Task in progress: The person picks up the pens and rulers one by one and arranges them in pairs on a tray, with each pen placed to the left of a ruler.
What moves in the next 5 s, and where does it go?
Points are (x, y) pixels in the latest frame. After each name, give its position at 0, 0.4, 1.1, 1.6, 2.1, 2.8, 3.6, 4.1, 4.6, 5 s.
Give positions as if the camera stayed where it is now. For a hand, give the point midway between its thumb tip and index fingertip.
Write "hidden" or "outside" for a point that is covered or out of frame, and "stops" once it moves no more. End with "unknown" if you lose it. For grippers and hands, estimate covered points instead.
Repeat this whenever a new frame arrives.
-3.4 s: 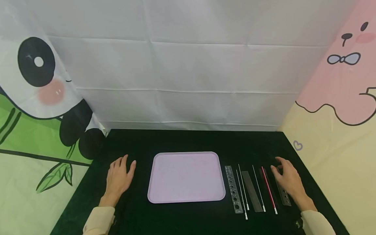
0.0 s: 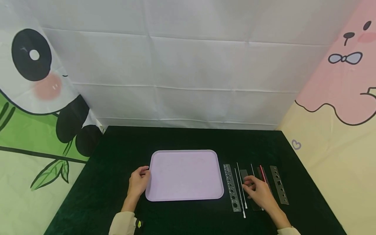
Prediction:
black pen with white cap: (241, 185) (241, 185) (241, 186) (242, 185) (242, 186) (242, 182) (235, 176) (232, 174) (227, 173) (222, 172)
right hand: (238, 183) (236, 185) (236, 185) (236, 184) (236, 184) (237, 181) (231, 175) (227, 173) (222, 171) (218, 171)

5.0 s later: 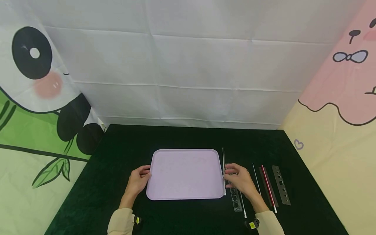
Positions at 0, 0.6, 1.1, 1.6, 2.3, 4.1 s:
black pen with white cap: (224, 172) (217, 170) (212, 170) (206, 171) (200, 171) (179, 173)
right hand: (219, 170) (212, 168) (206, 169) (201, 170) (194, 170) (174, 172)

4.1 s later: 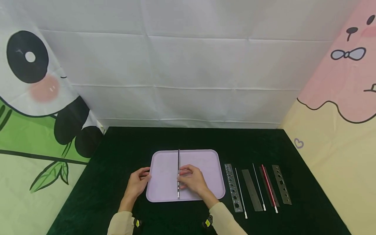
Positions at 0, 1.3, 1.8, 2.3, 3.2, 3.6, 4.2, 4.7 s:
black pen with white cap: (179, 174) (167, 176) (163, 176) (159, 177) (154, 177) stops
right hand: (173, 174) (162, 176) (158, 175) (154, 175) (150, 176) (149, 176) (151, 175) (155, 175)

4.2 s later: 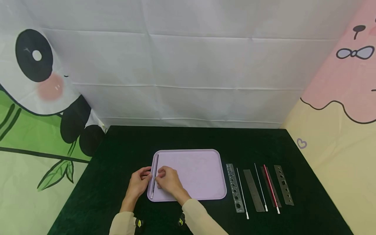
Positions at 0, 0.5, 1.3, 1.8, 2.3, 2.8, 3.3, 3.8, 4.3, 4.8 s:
right hand: (152, 174) (157, 174) (166, 175) (173, 176) (180, 176) (188, 178) (196, 181) (204, 184) (212, 185) (221, 186)

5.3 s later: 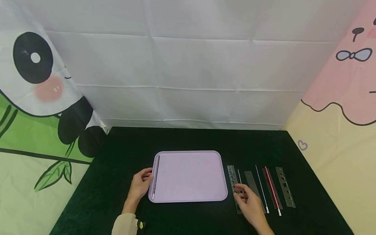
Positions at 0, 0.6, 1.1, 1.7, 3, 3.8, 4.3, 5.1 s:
clear plastic stencil ruler: (236, 189) (236, 189) (236, 189) (235, 189) (236, 189) (236, 183) (232, 180) (219, 177)
right hand: (229, 189) (231, 191) (230, 191) (231, 191) (234, 190) (234, 184) (230, 181) (218, 178)

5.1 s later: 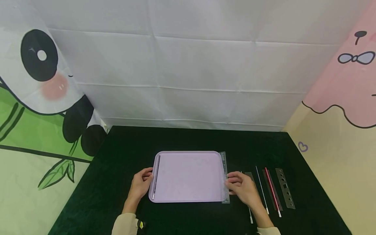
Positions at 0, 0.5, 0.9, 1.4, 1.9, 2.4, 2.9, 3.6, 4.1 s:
clear plastic stencil ruler: (224, 178) (217, 176) (212, 176) (206, 174) (198, 173) (192, 173) (185, 173) (178, 173) (175, 174)
right hand: (221, 179) (214, 177) (209, 176) (202, 175) (195, 173) (188, 173) (181, 173) (175, 173) (171, 173)

